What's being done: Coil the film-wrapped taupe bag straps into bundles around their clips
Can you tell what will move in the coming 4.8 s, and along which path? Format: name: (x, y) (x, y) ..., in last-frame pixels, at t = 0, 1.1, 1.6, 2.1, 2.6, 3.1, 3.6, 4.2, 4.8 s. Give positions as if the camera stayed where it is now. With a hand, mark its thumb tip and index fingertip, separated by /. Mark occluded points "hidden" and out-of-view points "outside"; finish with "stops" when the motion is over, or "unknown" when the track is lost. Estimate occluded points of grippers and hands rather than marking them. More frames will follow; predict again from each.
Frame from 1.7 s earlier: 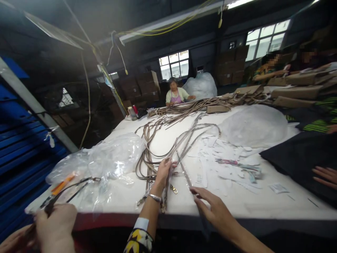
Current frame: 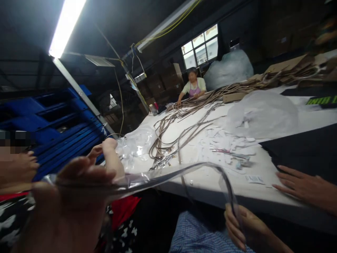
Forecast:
film-wrapped taupe bag strap: (158, 180) (186, 227) (185, 233) (189, 208) (188, 220) (191, 231) (200, 209) (195, 229) (208, 186)
left hand: (42, 180)/(62, 159) (181, 215)/(186, 208) (177, 222)/(183, 216) (189, 224)/(195, 230) (176, 224)/(180, 243) (184, 233)/(187, 219) (199, 232)/(209, 241) (192, 227)/(192, 213) (197, 219)/(196, 201)
right hand: (235, 214)/(236, 226) (180, 219)/(181, 228) (184, 228)/(182, 241) (194, 201)/(191, 191) (197, 228)/(189, 220) (194, 232)/(199, 245) (201, 200)/(195, 192) (199, 227)/(200, 244) (218, 185)/(205, 181)

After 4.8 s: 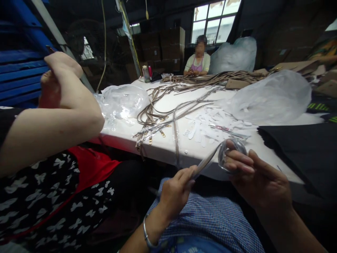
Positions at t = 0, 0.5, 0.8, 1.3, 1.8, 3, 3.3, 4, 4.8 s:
film-wrapped taupe bag strap: (225, 151) (226, 164) (211, 179) (221, 182) (230, 169) (237, 192) (248, 187) (223, 187) (218, 163)
left hand: (193, 183)/(196, 167) (214, 191)/(219, 209) (198, 169)/(196, 185) (216, 192)/(222, 190) (228, 196)/(232, 202) (206, 183)/(211, 175) (212, 185)/(218, 186) (218, 189)/(214, 206) (208, 171)/(212, 158)
right hand: (246, 150)/(228, 145) (226, 169)/(218, 161) (213, 188)/(208, 187) (242, 181)/(226, 186) (224, 175)/(217, 163) (258, 210)/(229, 200) (273, 202)/(238, 184) (219, 204)/(211, 184) (215, 164)/(209, 154)

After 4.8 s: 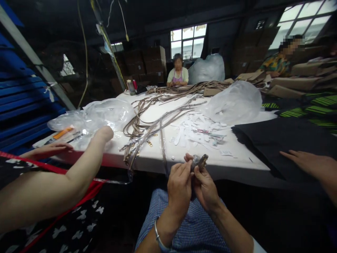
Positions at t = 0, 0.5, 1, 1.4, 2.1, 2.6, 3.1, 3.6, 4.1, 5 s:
film-wrapped taupe bag strap: (199, 163) (186, 146) (186, 151) (187, 150) (183, 151) (187, 151) stops
left hand: (191, 172)/(193, 160) (181, 154)/(184, 145) (184, 156)/(187, 149) (188, 157)/(193, 152) (187, 160)/(192, 153) (186, 160)/(192, 153) (187, 158)/(191, 151) (186, 157)/(190, 149) (187, 155)/(190, 149) (189, 155)/(190, 154)
right hand: (196, 165)/(190, 156) (188, 145)/(179, 142) (186, 155)/(184, 150) (199, 153)/(189, 146) (193, 156)/(186, 146) (200, 159)/(189, 153) (196, 154)/(188, 147) (194, 155)/(188, 146) (194, 154)/(189, 147) (202, 144)/(201, 143)

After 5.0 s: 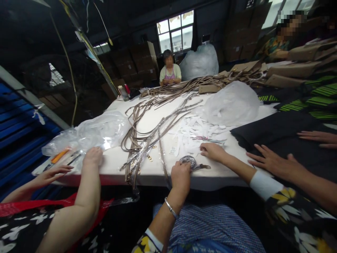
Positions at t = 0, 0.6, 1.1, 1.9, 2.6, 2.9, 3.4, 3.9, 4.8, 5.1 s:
film-wrapped taupe bag strap: (189, 164) (188, 163) (188, 163) (185, 157) (185, 158) (183, 158) (184, 158) (187, 157) (189, 158) (190, 157)
white paper strip: hidden (211, 161) (209, 165) (196, 169) (193, 164) (196, 176) (194, 176) (197, 175) (199, 176) (200, 176)
left hand: (191, 169)/(191, 167) (190, 169)/(192, 163) (190, 168)/(192, 163) (184, 161)/(185, 157) (183, 161)/(184, 157) (182, 163)/(185, 158) (183, 163)/(186, 159) (188, 165)/(182, 157) (190, 166)/(191, 164) (190, 165)/(187, 159)
right hand: (202, 152)/(202, 151) (210, 149)/(207, 148) (198, 146)/(197, 145) (204, 169)/(202, 172) (190, 163)/(190, 168) (186, 163)/(187, 169) (184, 162)/(186, 167) (187, 162)/(188, 167) (190, 163)/(190, 166) (190, 162)/(190, 165)

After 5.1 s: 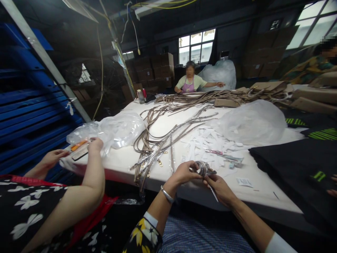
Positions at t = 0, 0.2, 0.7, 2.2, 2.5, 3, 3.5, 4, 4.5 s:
white paper strip: (213, 192) (214, 192) (214, 191) (210, 190) (213, 193) (210, 183) (204, 172) (203, 170) (202, 166)
left hand: (203, 178)/(200, 171) (202, 179)/(198, 169) (202, 170)/(200, 164) (201, 170)/(201, 167) (203, 174)/(204, 175) (204, 175)/(205, 176) (203, 174)/(204, 169) (202, 171)/(203, 169) (201, 169)/(200, 163)
right hand: (203, 175)/(201, 179) (203, 175)/(202, 179) (206, 174)/(203, 176) (201, 172)/(199, 175) (202, 177)/(207, 187) (211, 184)/(207, 178) (206, 174)/(204, 176) (206, 173)/(207, 181) (204, 172)/(204, 170)

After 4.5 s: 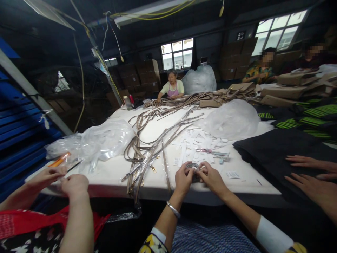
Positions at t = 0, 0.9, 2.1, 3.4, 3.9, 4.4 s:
film-wrapped taupe bag strap: (164, 159) (164, 159) (164, 159) (163, 159) (177, 167) (123, 204)
left hand: (194, 170)/(192, 163) (194, 166)/(193, 161) (153, 160)/(153, 162) (166, 166)/(167, 172) (169, 118)/(172, 118) (42, 119)/(67, 99)
right hand: (197, 171)/(197, 169) (198, 179)/(193, 170) (194, 177)/(191, 177) (166, 183)/(168, 186) unknown

